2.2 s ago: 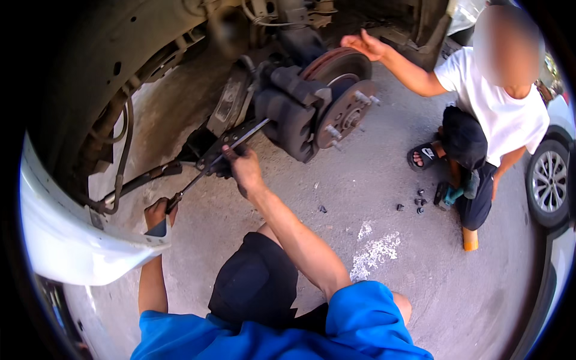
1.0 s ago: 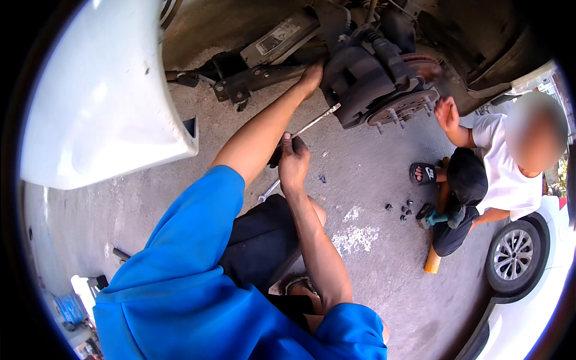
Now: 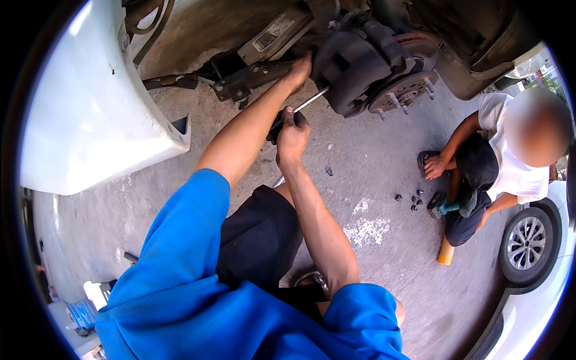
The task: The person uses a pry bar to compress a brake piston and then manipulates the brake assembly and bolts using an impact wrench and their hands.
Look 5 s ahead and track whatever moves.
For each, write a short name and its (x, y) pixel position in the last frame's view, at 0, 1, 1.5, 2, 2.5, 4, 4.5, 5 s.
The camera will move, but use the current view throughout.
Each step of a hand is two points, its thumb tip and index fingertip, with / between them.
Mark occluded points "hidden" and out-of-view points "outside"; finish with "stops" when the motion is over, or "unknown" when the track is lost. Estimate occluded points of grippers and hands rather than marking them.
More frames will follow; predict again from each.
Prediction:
long screwdriver-style pry bar with amber handle: (284, 117) (274, 124) (280, 132) (280, 136) (276, 133) (233, 128) (240, 123) (228, 128)
left hand: (309, 48)/(314, 59) (316, 58)/(321, 59) (322, 49)/(326, 64) (320, 49)/(330, 60) (318, 55)/(321, 53) (181, 173)/(194, 170) (174, 174)/(196, 169) (159, 174)/(190, 172)
right hand: (289, 104)/(280, 119) (298, 96)/(285, 107) (302, 101)/(289, 112) (298, 110)/(287, 123) (300, 100)/(288, 111) (298, 77)/(282, 85) (295, 77)/(279, 88) (305, 77)/(288, 84)

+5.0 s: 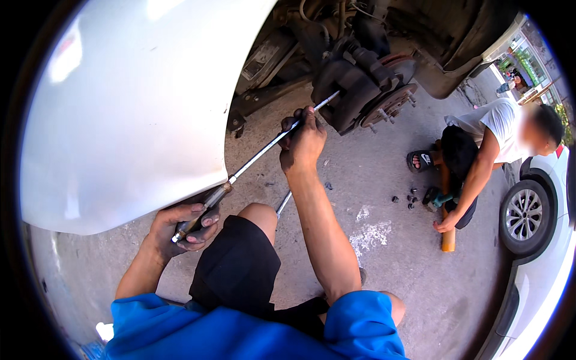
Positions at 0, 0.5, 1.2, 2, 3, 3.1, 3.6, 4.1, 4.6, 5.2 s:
long screwdriver-style pry bar with amber handle: (256, 157) (270, 172) (275, 191) (259, 175) (267, 159) (269, 163) (270, 165) (260, 159) (251, 136) (261, 159)
left hand: (200, 203)/(225, 200) (226, 227)/(244, 220) (242, 248)/(256, 235) (224, 218)/(238, 202) (228, 212)/(235, 195) (235, 217)/(240, 198) (238, 222)/(238, 201) (216, 200)/(230, 189) (203, 175)/(216, 172) (217, 192)/(230, 189)
right hand: (313, 106)/(299, 114) (322, 108)/(308, 116) (314, 122)/(298, 134) (301, 125)/(288, 134) (290, 125)/(279, 135) (295, 126)/(283, 136) (301, 124)/(285, 134) (294, 122)/(280, 131) (283, 113)/(272, 123) (297, 123)/(285, 133)

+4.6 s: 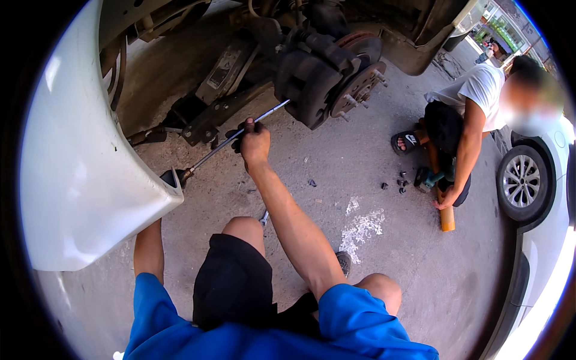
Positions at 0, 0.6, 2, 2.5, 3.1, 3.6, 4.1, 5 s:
long screwdriver-style pry bar with amber handle: (220, 147) (232, 168) (219, 170) (221, 172) (221, 185) (199, 163) (206, 214) (252, 207)
left hand: (180, 193)/(194, 188) (195, 209)/(209, 203) (198, 197)/(205, 191) (205, 193)/(214, 188) (205, 208)/(215, 202) (154, 185)/(164, 182) (177, 234)/(187, 218) (221, 172)/(222, 166)
right hand: (248, 117)/(239, 129) (262, 125)/(253, 137) (203, 181)/(215, 167) (221, 185)/(223, 174) (223, 194)/(216, 184) (189, 175)/(176, 163) (214, 212)/(205, 201) (251, 220)/(243, 220)

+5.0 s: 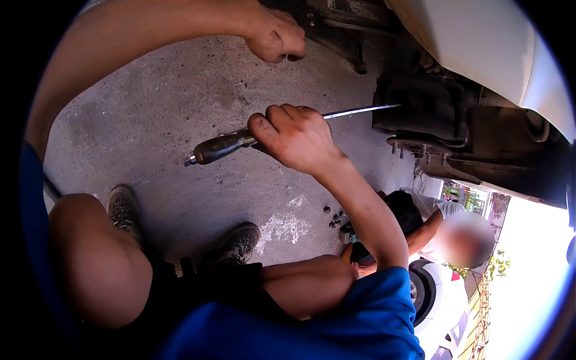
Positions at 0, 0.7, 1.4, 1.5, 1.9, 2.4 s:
long screwdriver-style pry bar with amber handle: (292, 126) (358, 187) (366, 166) (373, 173) (340, 168) (363, 160)
left hand: (283, 57)/(287, 55) (391, 92)/(388, 88) (394, 96)/(393, 92) (396, 97)/(395, 95) (387, 88)/(386, 82) (395, 94)/(390, 87)
right hand: (267, 135)/(265, 126) (323, 208)/(326, 189) (348, 167)/(358, 171) (353, 171)/(364, 176) (320, 187)/(329, 164) (336, 155)/(355, 159)

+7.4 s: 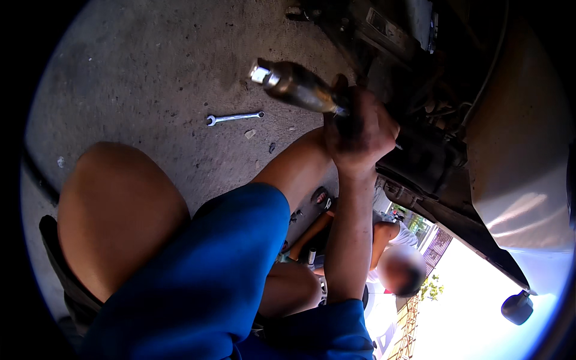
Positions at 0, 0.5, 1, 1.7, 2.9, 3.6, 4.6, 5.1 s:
long screwdriver-style pry bar with amber handle: (351, 115) (375, 87) (371, 85) (375, 99) (357, 133) (357, 144) (353, 160) (352, 161)
right hand: (332, 103)/(346, 88) (353, 72)/(377, 61) (345, 73)/(368, 62) (337, 74)/(350, 68) (307, 127)/(334, 122) (304, 141)/(332, 137) (305, 150)/(332, 148) (304, 156)/(328, 152)

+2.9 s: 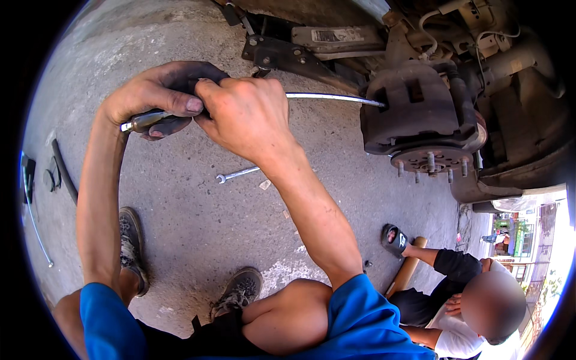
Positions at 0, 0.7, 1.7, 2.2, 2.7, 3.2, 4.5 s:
long screwdriver-style pry bar with amber handle: (248, 98) (247, 105) (243, 116) (244, 119) (243, 121) (244, 123) (244, 127)
left hand: (198, 102)/(218, 80) (200, 114)/(220, 94) (206, 128)/(219, 112) (207, 133)/(221, 107) (208, 134)/(219, 115) (204, 142)/(217, 109) (208, 143)/(219, 125)
right hand: (201, 117)/(212, 100) (202, 127)/(214, 110) (209, 134)/(215, 117) (210, 139)/(215, 122) (211, 141)/(217, 124) (211, 143)/(214, 127) (213, 147)/(215, 130)

